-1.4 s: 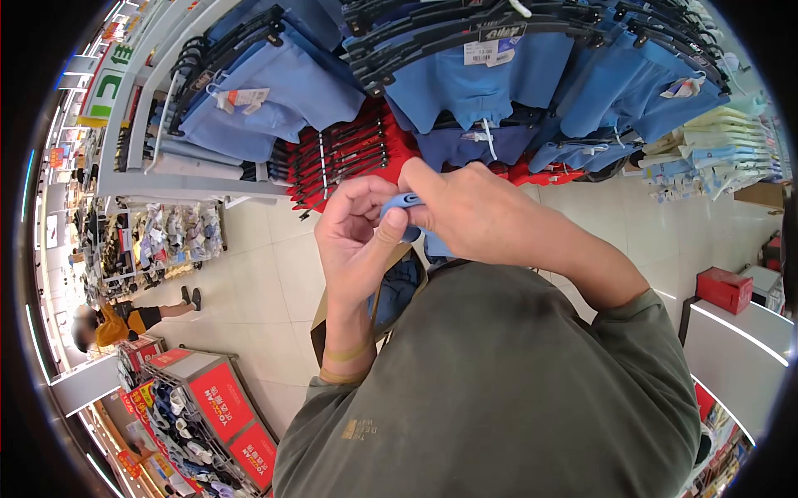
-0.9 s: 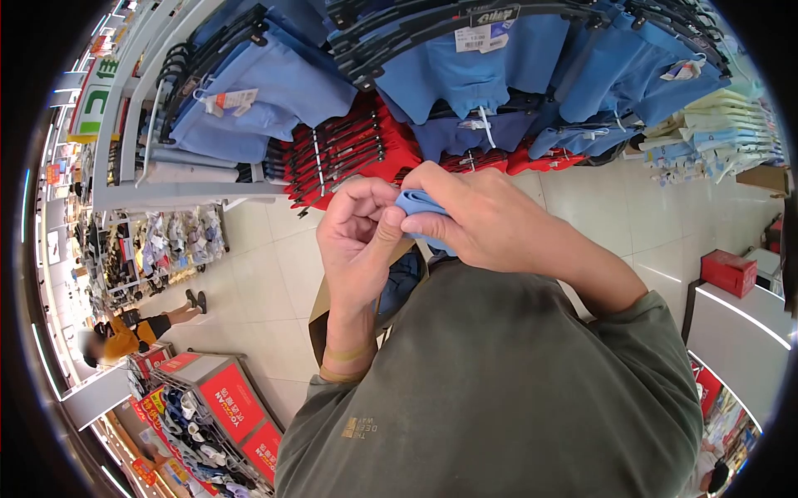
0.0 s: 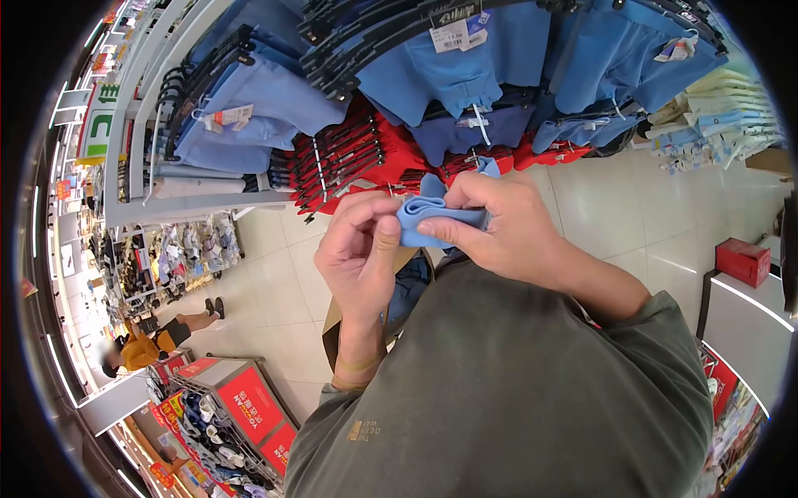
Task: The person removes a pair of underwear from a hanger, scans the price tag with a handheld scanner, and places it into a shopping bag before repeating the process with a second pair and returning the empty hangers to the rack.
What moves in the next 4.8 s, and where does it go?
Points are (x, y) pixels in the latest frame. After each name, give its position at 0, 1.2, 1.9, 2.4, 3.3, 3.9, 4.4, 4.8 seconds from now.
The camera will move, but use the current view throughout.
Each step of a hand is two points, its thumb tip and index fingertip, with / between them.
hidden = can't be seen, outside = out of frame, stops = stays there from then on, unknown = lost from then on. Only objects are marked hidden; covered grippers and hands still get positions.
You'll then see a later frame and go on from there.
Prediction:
light blue boxer underwear with tags: (434, 218) (412, 235) (407, 229) (386, 248) (375, 257) (394, 258) (365, 266) (357, 243)
black clip hanger: (451, 12) (451, 12) (451, 12) (442, 18) (395, 188) (389, 202) (425, 222) (350, 175)
brown paper shopping bag: (393, 296) (390, 307) (364, 325) (348, 338) (349, 334) (368, 322) (365, 332) (370, 318)
left hand: (393, 219)/(389, 197) (403, 233)/(396, 214) (385, 224)/(373, 210) (359, 238)/(346, 230) (348, 242)/(335, 236) (357, 239)/(351, 224) (288, 270)/(289, 249) (246, 253)/(252, 242)
right hand: (430, 231)/(454, 217) (424, 243)/(418, 212) (524, 12)/(531, 7) (342, 108)/(330, 73) (358, 221)/(360, 210) (362, 226)/(361, 210) (420, 249)/(390, 230) (442, 224)/(440, 215)

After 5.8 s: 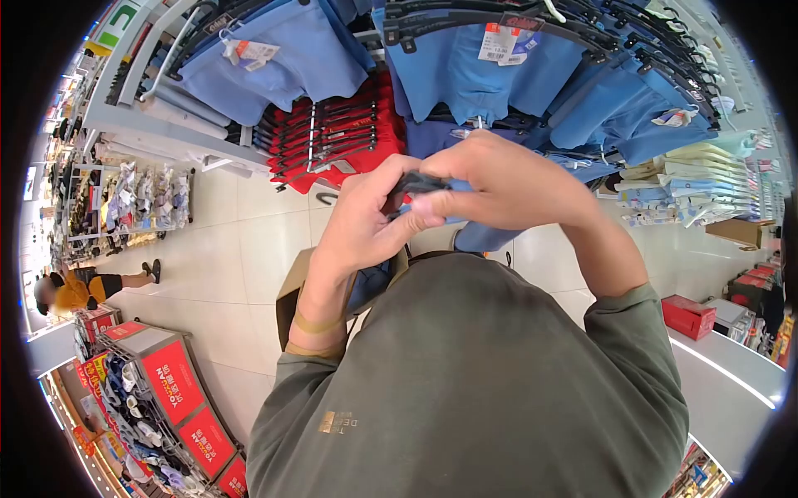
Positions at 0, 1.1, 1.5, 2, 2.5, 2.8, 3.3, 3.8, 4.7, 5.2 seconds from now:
light blue boxer underwear with tags: (468, 227) (462, 193) (462, 196) (474, 202) (483, 193) (494, 210) (490, 231) (485, 226) (501, 208) (529, 286)
black clip hanger: (405, 187) (406, 200) (405, 197) (423, 206) (422, 210) (445, 204) (461, 198) (404, 201) (520, 142) (570, 251)
brown paper shopping bag: (343, 289) (357, 273) (358, 276) (353, 280) (350, 284) (360, 286) (365, 294) (369, 300) (403, 340) (490, 345)
left hand: (439, 220)/(427, 178) (437, 177)/(433, 180) (449, 173)/(438, 177) (463, 194)/(455, 188) (456, 199)/(451, 188) (461, 209)/(454, 183) (466, 194)/(461, 188) (481, 181)/(466, 171) (395, 213)/(386, 193) (513, 260)/(492, 261)
right hand: (427, 214)/(442, 201) (451, 197)/(457, 171) (457, 196)/(460, 172) (476, 152)/(474, 164) (474, 177)/(477, 174) (485, 204)/(489, 188) (488, 225)/(494, 212) (479, 210)/(492, 192) (607, 167)/(596, 160) (551, 258)/(549, 235)

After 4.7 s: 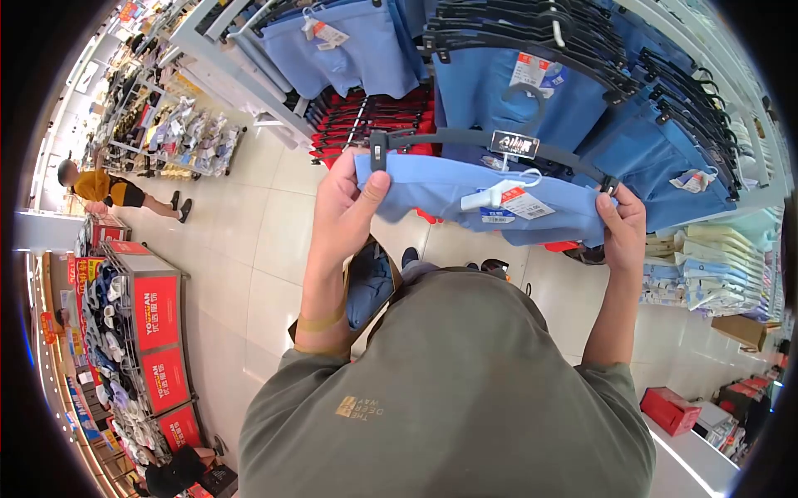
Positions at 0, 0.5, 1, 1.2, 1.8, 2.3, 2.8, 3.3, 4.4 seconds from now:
light blue boxer underwear with tags: (484, 202) (492, 280) (505, 277) (508, 274) (551, 226) (575, 255) (579, 250) (572, 251) (568, 254)
black clip hanger: (511, 144) (540, 261) (551, 266) (547, 255) (570, 205) (587, 253) (592, 246) (589, 244) (580, 246)
bunch of empty black hangers: (542, 44) (542, 44) (542, 44) (542, 44) (542, 44) (542, 44) (538, 43) (535, 43) (537, 68)
brown paper shopping bag: (359, 289) (440, 328) (447, 330) (437, 328) (448, 264) (495, 221) (488, 215) (487, 215) (483, 224)
left hand: (385, 171)/(388, 161) (484, 254)/(464, 249) (506, 261)/(491, 249) (507, 251)/(504, 236) (524, 172)/(523, 165) (499, 10)/(552, 49) (514, 3)/(554, 31) (519, 2)/(553, 16) (523, 27)/(551, 42)
right hand: (600, 195)/(593, 190) (516, 252)/(520, 232) (523, 252)/(522, 242) (538, 263)/(547, 226) (596, 254)/(590, 248) (624, 288)/(620, 284) (624, 280)/(622, 275) (622, 276)/(619, 271) (617, 278)/(613, 273)

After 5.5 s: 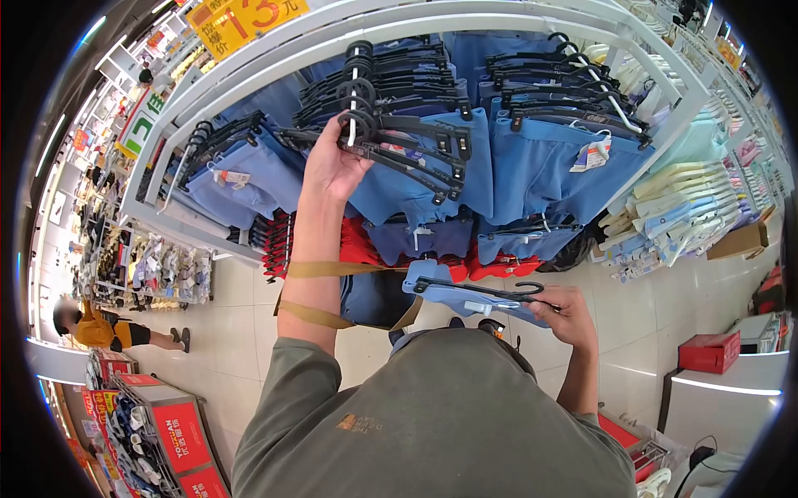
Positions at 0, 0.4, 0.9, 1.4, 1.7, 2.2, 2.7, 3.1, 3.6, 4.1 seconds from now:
light blue boxer underwear with tags: (471, 300) (452, 301) (474, 314) (395, 202) (380, 176) (388, 191) (384, 183) stops
black clip hanger: (481, 291) (470, 306) (489, 302) (371, 145) (365, 128) (367, 133) (377, 128) stops
bunch of empty black hangers: (372, 142) (375, 151) (317, 244) (272, 312) (255, 319) (241, 306) (249, 309) (244, 295) (227, 292) (218, 306)
brown paper shopping bag: (368, 301) (365, 316) (341, 333) (296, 382) (279, 378) (256, 361) (259, 366) (252, 372) (232, 364) (216, 371)
left hand: (343, 118)/(363, 113) (345, 122)/(374, 116) (273, 211)/(285, 205) (232, 290)/(239, 288) (219, 298)/(224, 298) (213, 286)/(218, 283) (221, 286)/(226, 285) (228, 280)/(228, 273) (218, 280)/(227, 262) (201, 288)/(218, 267)
right hand: (530, 306)/(527, 301) (522, 314)/(525, 311) (544, 298)/(543, 292) (423, 144)/(423, 140) (392, 119)/(392, 120) (393, 120)/(399, 123) (396, 119)/(396, 119) (377, 186)/(381, 183) (245, 306)/(242, 281) (226, 295)/(233, 288)

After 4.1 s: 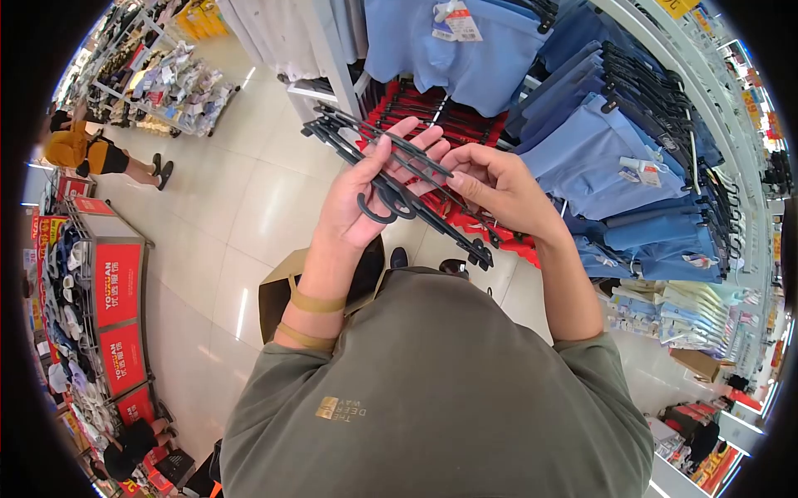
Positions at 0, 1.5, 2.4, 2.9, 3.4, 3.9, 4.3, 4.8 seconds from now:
bunch of empty black hangers: (397, 181) (441, 230) (429, 197) (383, 167) (380, 165) (386, 174) stops
brown paper shopping bag: (327, 286) (376, 320) (351, 273) (300, 225) (294, 211) (297, 224) stops
left hand: (380, 135)/(418, 121) (421, 189)/(444, 182) (408, 151)/(429, 150) (373, 125)/(398, 129) (364, 118)/(397, 128) (360, 123)/(405, 137) (365, 122)/(415, 140) (390, 138)/(408, 151)
right hand: (448, 179)/(447, 172) (469, 256)/(475, 229) (475, 221)/(474, 210) (402, 192)/(387, 155) (397, 184)/(383, 157) (393, 202)/(384, 169) (394, 201)/(381, 168) (372, 202)/(384, 193)

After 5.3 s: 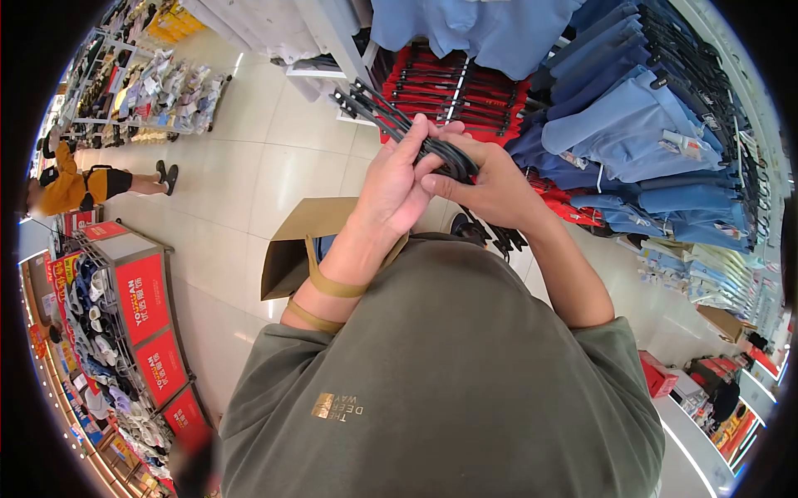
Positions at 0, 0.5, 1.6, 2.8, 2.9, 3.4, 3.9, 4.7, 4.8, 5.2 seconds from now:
bunch of empty black hangers: (436, 154) (425, 149) outside outside outside outside outside outside outside outside
brown paper shopping bag: (327, 247) (322, 246) (395, 188) (389, 171) (390, 173) (399, 173) (405, 167) (396, 178) (394, 182) (391, 194)
left hand: (416, 116)/(436, 131) (396, 112)/(418, 124) outside outside outside outside outside outside outside outside
right hand: (425, 185)/(429, 173) (458, 202)/(472, 159) (584, 6)/outside outside outside outside outside outside outside outside

